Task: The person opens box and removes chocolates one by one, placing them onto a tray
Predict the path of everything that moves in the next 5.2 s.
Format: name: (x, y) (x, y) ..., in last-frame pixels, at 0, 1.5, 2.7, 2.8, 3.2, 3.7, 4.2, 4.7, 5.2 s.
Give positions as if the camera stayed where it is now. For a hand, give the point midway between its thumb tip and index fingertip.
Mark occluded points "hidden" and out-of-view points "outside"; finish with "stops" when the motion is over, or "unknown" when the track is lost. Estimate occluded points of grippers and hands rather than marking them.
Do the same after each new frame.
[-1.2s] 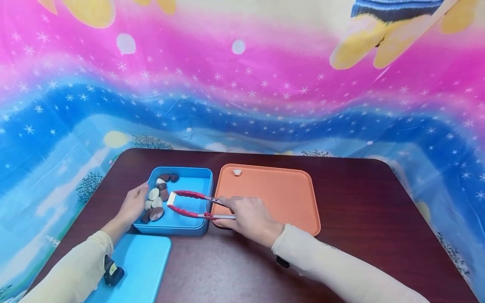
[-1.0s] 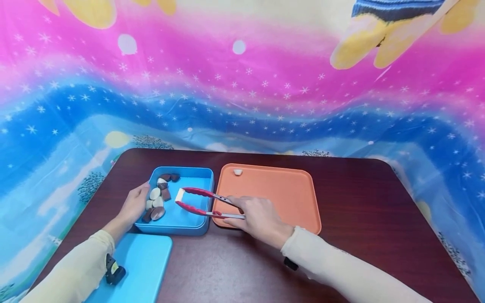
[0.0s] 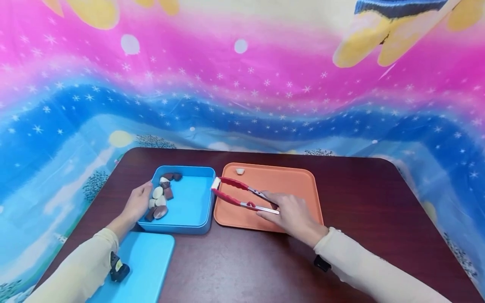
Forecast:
red-tipped metal tongs: (246, 195) (275, 186) (261, 184) (255, 188) (239, 197) (226, 200) (215, 198) (205, 202) (196, 209)
white rectangular chocolate: (216, 183) (250, 173) stops
right hand: (260, 204) (285, 193) (273, 193) (268, 198) (251, 203) (238, 206) (228, 204) (213, 205) (203, 212)

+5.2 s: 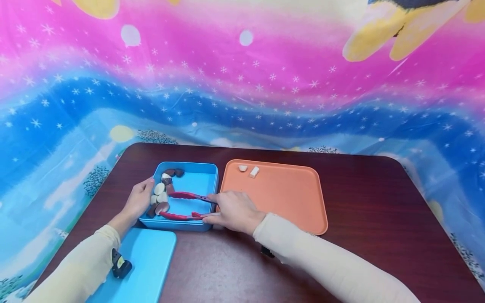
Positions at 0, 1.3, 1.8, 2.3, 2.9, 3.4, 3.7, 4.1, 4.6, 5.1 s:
red-tipped metal tongs: (199, 207) (191, 212) (196, 207) (206, 201) (228, 194) (250, 196) (264, 200) (288, 199) (301, 195) (301, 195)
brown oval chocolate: (161, 208) (156, 211) (161, 206) (169, 198) (190, 183) (213, 181) (227, 185) (252, 182) (267, 178) (266, 180)
right hand: (205, 210) (201, 215) (208, 210) (219, 208) (241, 202) (264, 204) (279, 207) (302, 208) (312, 205) (313, 205)

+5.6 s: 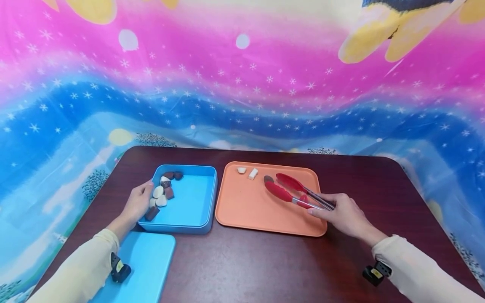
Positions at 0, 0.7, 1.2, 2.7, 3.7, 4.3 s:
red-tipped metal tongs: (299, 194) (288, 192) (277, 192) (229, 201) (212, 201) (204, 204)
right hand: (313, 203) (301, 200) (288, 199) (242, 206) (221, 203) (212, 205)

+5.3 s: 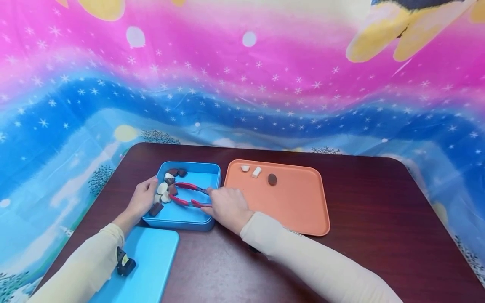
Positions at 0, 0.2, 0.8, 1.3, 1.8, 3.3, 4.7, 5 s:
red-tipped metal tongs: (196, 196) (196, 196) (196, 196) (200, 194) (212, 196) (268, 207) (249, 196) (233, 203)
brown rectangular chocolate: (173, 190) (173, 190) (173, 188) (173, 186) (183, 185) (240, 192) stops
right hand: (207, 203) (206, 204) (206, 203) (211, 201) (225, 204) (281, 214) (261, 203) (243, 210)

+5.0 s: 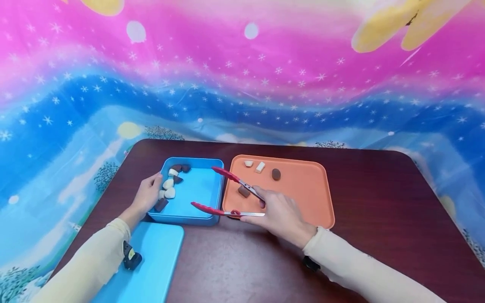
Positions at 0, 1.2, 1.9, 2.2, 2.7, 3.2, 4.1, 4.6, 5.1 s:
red-tipped metal tongs: (236, 199) (207, 198) (200, 198) (198, 198) (195, 199) (197, 197) (210, 192) (220, 193) (236, 196)
white heart-shaped chocolate: (170, 193) (170, 193) (170, 193) (170, 193) (170, 193) (173, 190) (182, 179) (191, 176) (207, 178)
right hand: (247, 206) (216, 202) (210, 202) (207, 203) (205, 203) (207, 204) (221, 200) (234, 199) (250, 204)

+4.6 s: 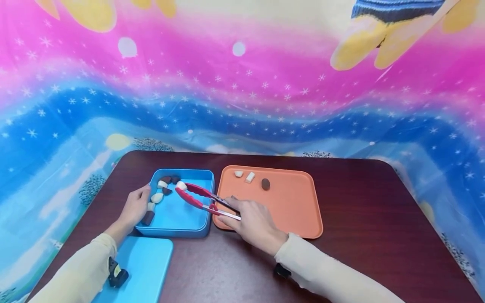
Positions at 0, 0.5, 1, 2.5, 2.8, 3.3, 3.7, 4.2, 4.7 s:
red-tipped metal tongs: (210, 202) (226, 205) (244, 203) (263, 200) (273, 205) (289, 214) (296, 216) (303, 212) (306, 207)
white heart-shaped chocolate: (181, 186) (197, 187) (215, 184) (237, 182) (246, 185) (261, 191) (268, 193) (272, 193) (276, 191)
right hand: (224, 208) (239, 213) (257, 211) (273, 206) (284, 211) (301, 220) (309, 224) (315, 220) (318, 216)

